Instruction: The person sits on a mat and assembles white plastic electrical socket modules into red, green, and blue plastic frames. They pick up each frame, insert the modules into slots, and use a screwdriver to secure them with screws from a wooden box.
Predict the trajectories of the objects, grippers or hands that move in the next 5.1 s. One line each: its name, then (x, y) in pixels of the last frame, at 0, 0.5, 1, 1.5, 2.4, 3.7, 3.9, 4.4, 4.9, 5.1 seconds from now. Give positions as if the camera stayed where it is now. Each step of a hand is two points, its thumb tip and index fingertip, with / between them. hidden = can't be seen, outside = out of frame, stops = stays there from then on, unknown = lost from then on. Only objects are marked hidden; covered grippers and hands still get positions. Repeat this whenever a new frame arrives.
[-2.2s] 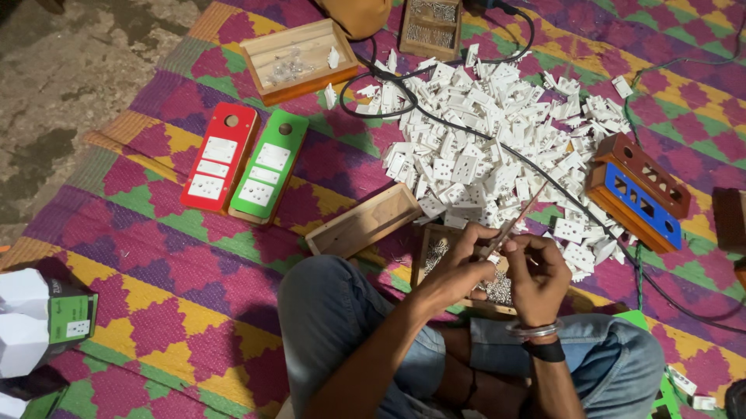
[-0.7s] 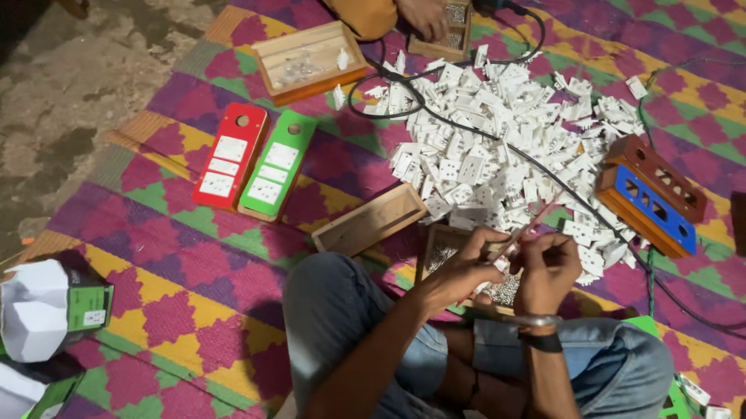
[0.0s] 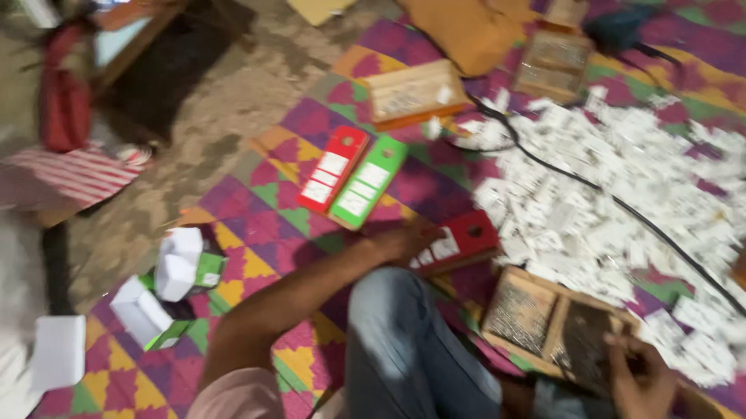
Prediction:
red faceplate with white sockets: (452, 241) (433, 208) (403, 174) (374, 141) (352, 147) stops
narrow wooden box base: (458, 261) (438, 233) hidden hidden (350, 165) stops
green faceplate with cutouts: outside outside outside outside (635, 301) (633, 305) (583, 231) (545, 198) (606, 258) (605, 253)
narrow wooden box base: hidden hidden hidden outside (421, 191) (398, 242) stops
white socket module: hidden hidden hidden hidden hidden hidden hidden (583, 252) (555, 264) (557, 263)
left hand: (440, 258)/(451, 225) (399, 246)/(411, 203) unknown
right hand: (610, 334)/(609, 336) (591, 331)/(594, 333) (604, 386)/(618, 384) outside (580, 332)/(573, 318) (606, 313)/(580, 302) (591, 254)/(559, 260) (579, 254)/(595, 231) (560, 277)/(570, 261) (558, 276)/(575, 262)

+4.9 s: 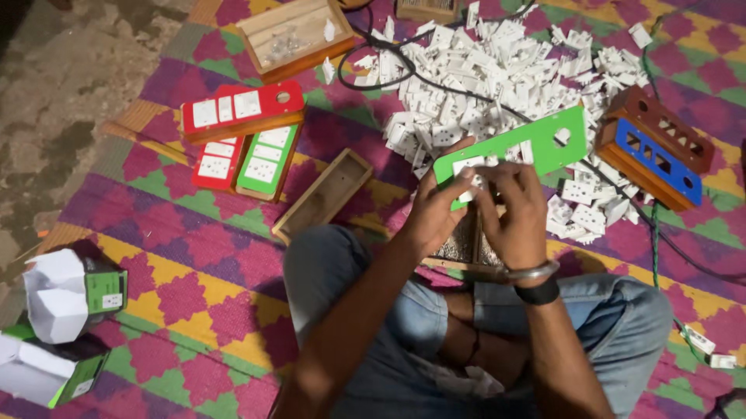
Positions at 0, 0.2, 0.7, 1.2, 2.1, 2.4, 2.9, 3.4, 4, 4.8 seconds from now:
green faceplate with cutouts: (511, 156) (509, 153) (475, 139) (484, 150) (501, 165) (464, 150) (486, 162) (518, 164) (510, 164) (559, 162)
white socket module: (470, 177) (472, 176) (441, 161) (447, 169) (468, 188) (438, 173) (458, 180) (473, 193) (471, 194) (512, 190)
left hand: (468, 173)/(473, 143) (459, 167)/(472, 143) (439, 156)/(436, 128) (447, 162)/(446, 136) (469, 184)/(470, 158) (435, 165)/(434, 142) (460, 173)/(463, 147) (469, 174)/(485, 154) (464, 179)/(475, 160) (489, 225)/(512, 193)
right hand: (476, 187)/(481, 171) (475, 187)/(485, 170) (441, 237)/(448, 228) (456, 229)/(452, 219) (483, 207)/(494, 211) (444, 237)/(444, 227) (469, 229)/(471, 221) (483, 177)/(482, 172) (479, 177)/(500, 176) (563, 161)/(563, 165)

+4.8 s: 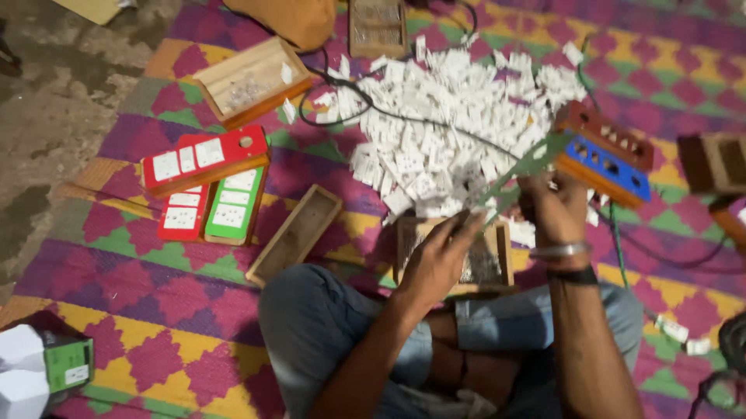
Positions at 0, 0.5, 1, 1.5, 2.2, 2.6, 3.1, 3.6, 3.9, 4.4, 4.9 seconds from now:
green faceplate with cutouts: (518, 177) (449, 155) (450, 165) (464, 169) (470, 174) (464, 176) (464, 179) (454, 177) (454, 175) (473, 181) (496, 189)
white socket module: (480, 207) (427, 201) (431, 202) (442, 206) (449, 210) (444, 211) (443, 214) (438, 212) (438, 208) (454, 210) (468, 222)
left hand: (464, 243)/(480, 211) (415, 215)/(420, 200) (423, 215)/(419, 198) (435, 218)/(432, 199) (442, 224)/(438, 200) (438, 226)/(436, 206) (435, 228)/(434, 213) (431, 221)/(427, 205) (435, 219)/(432, 203) (447, 220)/(444, 199) (461, 231)/(459, 205)
right hand: (523, 174)/(524, 178) (513, 211)/(511, 216) (462, 249)/(461, 245) (475, 230)/(474, 226) (464, 218)/(460, 218) (459, 222)/(461, 216) (450, 222)/(459, 218) (448, 250)/(454, 225) (468, 246)/(467, 236) (471, 261)/(481, 260) (479, 217)/(478, 209)

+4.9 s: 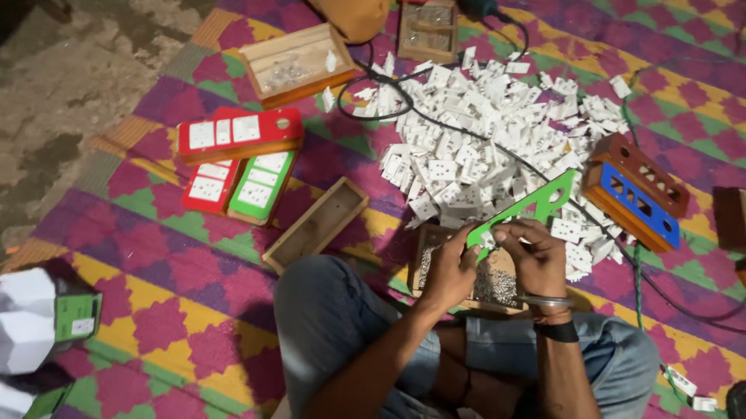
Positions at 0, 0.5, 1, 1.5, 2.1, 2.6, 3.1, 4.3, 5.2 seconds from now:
green faceplate with cutouts: (521, 211) (523, 213) (522, 209) (525, 211) (483, 208) (431, 172) (455, 193) (514, 240) (473, 194)
white socket module: (487, 239) (488, 241) (492, 240) (496, 239) (440, 244) (398, 220) (421, 229) hidden hidden
small white switch module: hidden hidden hidden hidden hidden hidden hidden (500, 251) (453, 261)
left hand: (479, 246)/(481, 220) (478, 250)/(484, 223) (480, 250)/(485, 222) (482, 255)/(489, 223) (446, 260)/(428, 199) (416, 228)/(382, 178) (428, 246)/(410, 187) (461, 272)/(471, 214) (440, 247)/(420, 197)
right hand: (498, 235)/(498, 227) (499, 238)/(501, 231) (503, 231)/(507, 228) (513, 230)/(526, 229) (483, 229)/(478, 223) (522, 176)/(529, 168) (509, 183)/(528, 176) (499, 259)/(505, 239) (464, 276)/(468, 262)

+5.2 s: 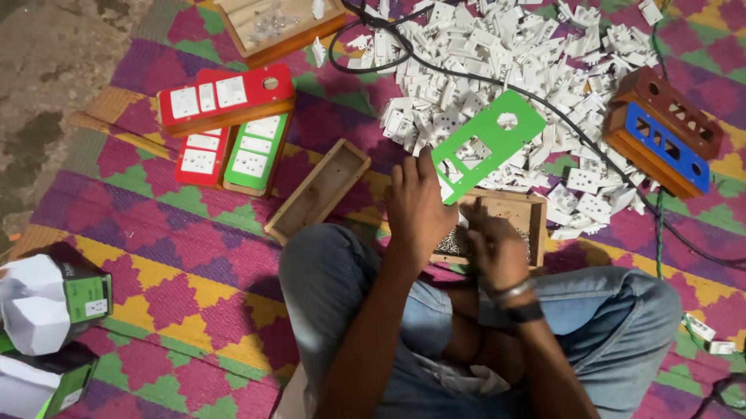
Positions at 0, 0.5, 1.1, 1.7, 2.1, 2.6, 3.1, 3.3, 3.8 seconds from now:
green faceplate with cutouts: (483, 147) (487, 170) (525, 177) (527, 182) (531, 179) (528, 179) (516, 195) (521, 181) (513, 182)
small white switch module: (463, 219) (491, 215) (493, 191) (493, 193) (489, 192) (491, 196) (495, 203) (509, 211) (492, 201)
left hand: (449, 205)/(426, 154) (448, 213)/(444, 156) (476, 216)/(474, 161) (473, 220)/(480, 163) (485, 219)/(480, 160) (475, 221)/(482, 165) (474, 223)/(485, 167) (475, 219)/(478, 162) (468, 216)/(479, 160)
right hand: (475, 233)/(478, 219) (481, 228)/(500, 219) (488, 209)/(497, 205) (489, 207)/(503, 196) (491, 213)/(504, 195) (510, 214)/(519, 200) (493, 222)/(499, 189) (509, 206)/(515, 182) (499, 202)/(503, 208)

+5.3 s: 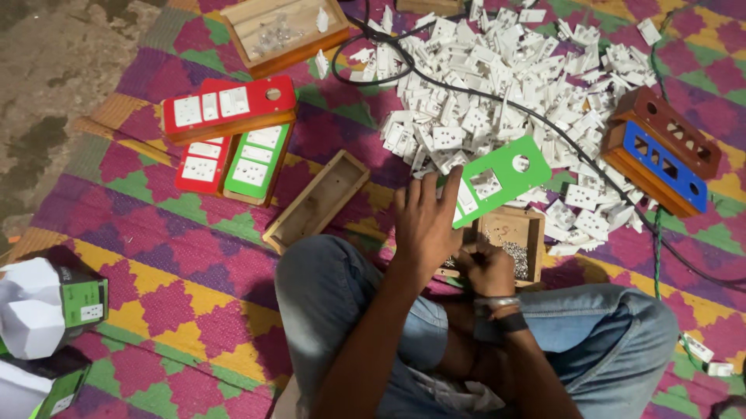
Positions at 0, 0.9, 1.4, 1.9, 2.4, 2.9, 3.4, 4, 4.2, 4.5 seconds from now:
green faceplate with cutouts: (490, 180) (499, 188) (493, 179) (495, 179) (511, 189) (508, 193) (532, 191) (525, 159) (477, 148) (481, 154)
white socket module: hidden hidden hidden hidden hidden hidden (486, 228) (456, 207) (446, 199) (452, 201)
small white switch module: (465, 197) (479, 202) (471, 194) (472, 193) (487, 204) (487, 212) (503, 215) (471, 184) (461, 174) (466, 177)
left hand: (457, 221)/(457, 167) (472, 230)/(471, 176) (464, 215)/(459, 171) (461, 219)/(460, 168) (469, 223)/(474, 168) (474, 224)/(479, 174) (499, 245)/(499, 199) (482, 215)/(481, 187) (430, 182)/(451, 168) (426, 180)/(452, 174)
right hand: (459, 252)/(463, 251) (495, 218)/(489, 214) (476, 225)/(487, 230) (465, 244)/(465, 237) (502, 192)/(497, 186) (493, 191)/(503, 184) (556, 185)/(552, 177) (560, 154)/(547, 157) (515, 217)/(513, 216) (475, 255)/(476, 237)

